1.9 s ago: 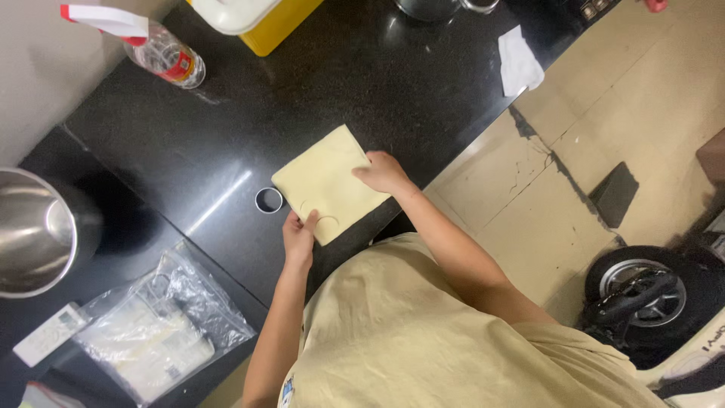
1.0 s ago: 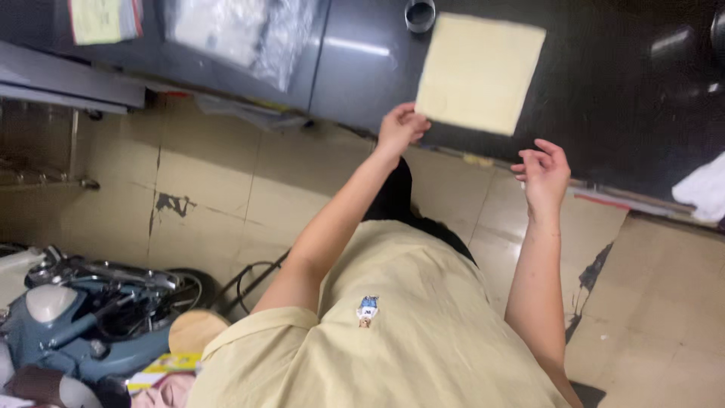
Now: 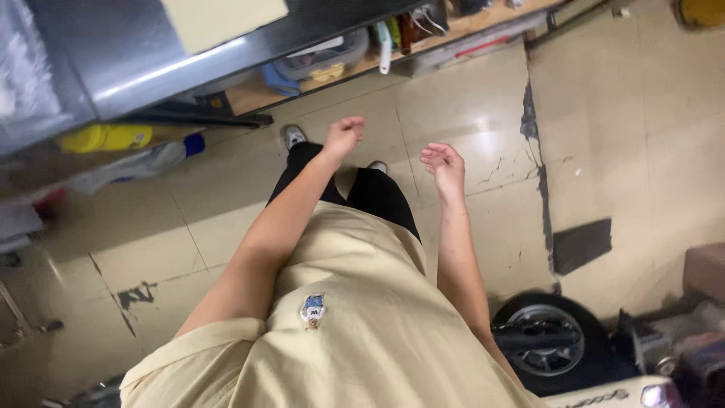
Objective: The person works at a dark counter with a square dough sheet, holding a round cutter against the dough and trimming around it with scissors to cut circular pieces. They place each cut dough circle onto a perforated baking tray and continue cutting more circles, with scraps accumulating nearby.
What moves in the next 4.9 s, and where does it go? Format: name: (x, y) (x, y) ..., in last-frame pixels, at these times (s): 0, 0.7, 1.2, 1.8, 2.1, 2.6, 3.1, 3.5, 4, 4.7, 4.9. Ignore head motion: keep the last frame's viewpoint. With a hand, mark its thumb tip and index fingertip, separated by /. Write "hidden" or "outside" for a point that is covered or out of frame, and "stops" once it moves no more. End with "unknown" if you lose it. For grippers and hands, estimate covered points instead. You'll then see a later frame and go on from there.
left hand: (369, 116)/(374, 109) (52, 201)/(67, 188) outside outside outside outside outside outside outside outside outside
right hand: (430, 144)/(424, 129) (57, 202)/(57, 198) outside outside outside outside outside outside outside outside outside

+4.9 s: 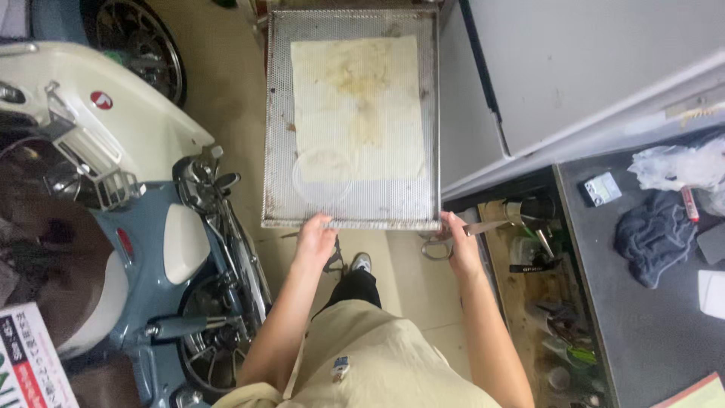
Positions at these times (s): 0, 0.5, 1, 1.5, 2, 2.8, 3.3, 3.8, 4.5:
grey-handled scissors: (462, 232) (462, 331) outside outside outside outside outside outside outside
perforated metal baking tray with liner: (352, 116) (366, 252) (469, 385) outside outside outside outside outside outside
left hand: (328, 213)/(330, 202) (313, 370)/(319, 346) outside outside outside outside outside outside outside
right hand: (450, 216)/(435, 216) (431, 331)/(425, 322) outside outside outside outside outside outside outside

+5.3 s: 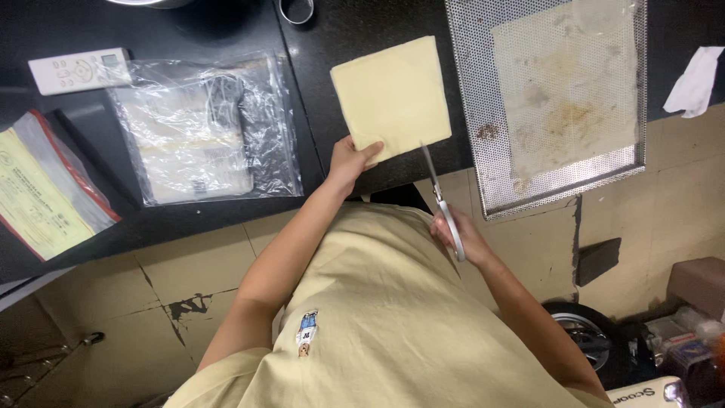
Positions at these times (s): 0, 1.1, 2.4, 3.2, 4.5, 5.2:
square pale yellow dough sheet: (392, 100) (389, 101) (387, 103) (394, 90) (392, 73) (392, 73)
grey-handled scissors: (441, 202) (419, 212) (407, 202) (424, 146) (468, 51) (509, 52)
small round dough piece: hidden hidden hidden (364, 148) (384, 105) (402, 105)
left hand: (381, 143)/(379, 140) (370, 148)/(374, 144) (367, 151)/(372, 145) (361, 141)/(370, 139) (382, 103)/(381, 87) (376, 108)/(399, 96)
right hand: (435, 222)/(436, 221) (417, 225)/(411, 229) (410, 212)/(407, 229) (427, 151)/(442, 168) (410, 109)/(429, 99) (436, 96)/(450, 92)

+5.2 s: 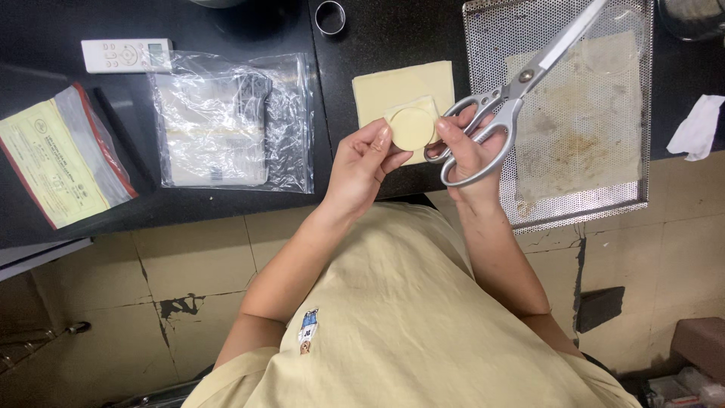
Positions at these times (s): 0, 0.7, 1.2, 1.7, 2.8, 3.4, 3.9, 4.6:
grey-handled scissors: (517, 88) (513, 91) (495, 91) (488, 73) (420, 130) (419, 131) (421, 129) (433, 137)
small round dough piece: (411, 127) (404, 133) (395, 137) (396, 118) (404, 75) (401, 75) (399, 77) (396, 79)
left hand: (386, 127)/(409, 119) (396, 138)/(408, 126) (398, 136)/(403, 126) (395, 113)/(407, 109) (402, 77)/(409, 68) (399, 76)/(405, 65) (396, 79)/(404, 69) (401, 78)/(406, 72)
right hand: (445, 122)/(458, 120) (436, 130)/(450, 128) (420, 141)/(443, 130) (433, 119)/(441, 119) (406, 163)/(399, 143) (409, 163)/(399, 143) (409, 162)/(400, 150) (423, 168)/(422, 166)

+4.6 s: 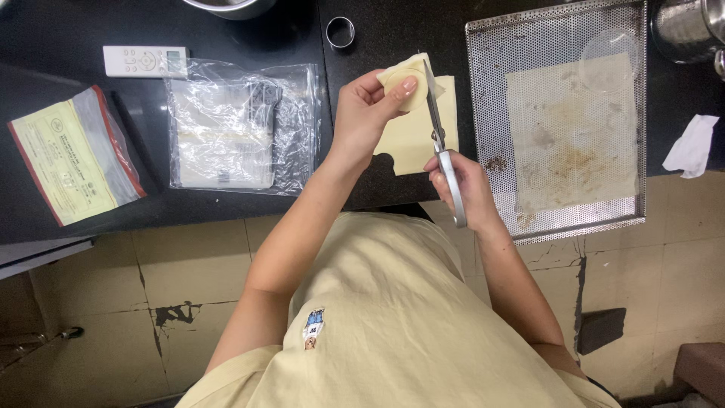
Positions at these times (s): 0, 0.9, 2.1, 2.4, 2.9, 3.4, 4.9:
grey-handled scissors: (439, 143) (482, 188) (560, 221) (607, 176) (654, 172) (638, 177) (526, 200)
small round dough piece: (406, 85) (458, 124) (509, 165) (524, 192) (537, 195) (524, 173) (530, 124)
left hand: (411, 84)/(415, 79) (467, 123)/(467, 122) (521, 165)/(515, 163) (537, 201)/(534, 188) (557, 199)/(551, 190) (535, 172)/(526, 172) (545, 117)/(539, 118)
right hand: (430, 172)/(428, 171) (474, 214)/(472, 218) (524, 238)/(535, 235) (540, 198)/(571, 193) (557, 199)/(583, 190) (564, 190)/(576, 196) (515, 220)/(505, 223)

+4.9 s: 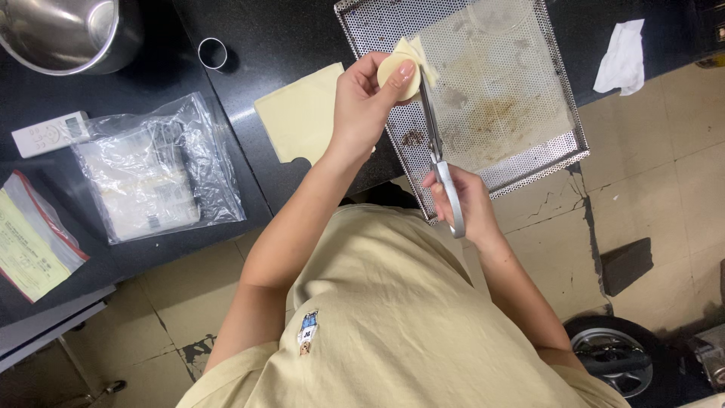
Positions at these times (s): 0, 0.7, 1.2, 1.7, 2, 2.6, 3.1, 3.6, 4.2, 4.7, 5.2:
grey-handled scissors: (437, 156) (441, 160) (445, 161) (456, 177) (463, 186) (456, 182) (570, 203) (579, 176) (503, 176) (508, 190) (512, 192)
small round dough piece: (399, 77) (403, 88) (409, 103) (400, 120) (412, 133) (412, 123) (441, 174) (440, 172) (420, 171) (414, 184) (414, 186)
left hand: (406, 66)/(409, 69) (415, 81)/(418, 84) (421, 99)/(424, 99) (415, 127)/(416, 122) (424, 145)/(416, 137) (425, 127)/(424, 123) (444, 189)/(448, 165) (439, 184)/(443, 166) (425, 183)/(429, 162) (424, 198)/(421, 176) (423, 202)/(427, 178)
right hand: (429, 181)/(426, 186) (441, 190)/(431, 188) (442, 191)/(436, 189) (451, 213)/(456, 207) (456, 222)/(464, 214) (452, 206)/(453, 212) (457, 195)/(503, 182) (456, 181)/(505, 170) (488, 222)/(522, 176) (503, 228)/(542, 185) (509, 228)/(550, 192)

